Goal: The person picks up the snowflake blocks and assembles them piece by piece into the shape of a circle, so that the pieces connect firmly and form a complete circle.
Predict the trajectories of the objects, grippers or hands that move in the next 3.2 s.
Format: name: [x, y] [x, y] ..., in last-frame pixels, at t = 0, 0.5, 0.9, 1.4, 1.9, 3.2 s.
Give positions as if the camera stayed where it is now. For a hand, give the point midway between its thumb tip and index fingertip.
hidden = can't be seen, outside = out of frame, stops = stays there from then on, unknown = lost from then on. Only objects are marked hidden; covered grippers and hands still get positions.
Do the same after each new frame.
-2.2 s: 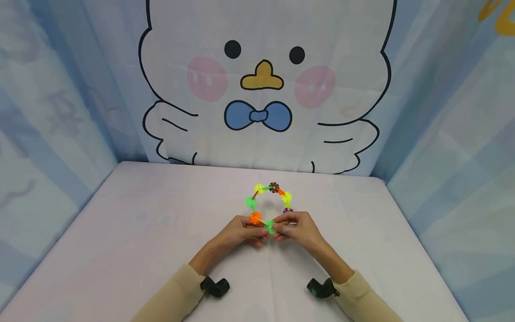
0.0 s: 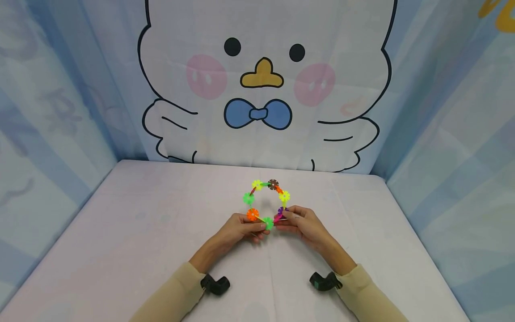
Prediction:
left hand: [269, 227] [268, 226] [268, 224] [268, 221] [267, 221] [258, 222]

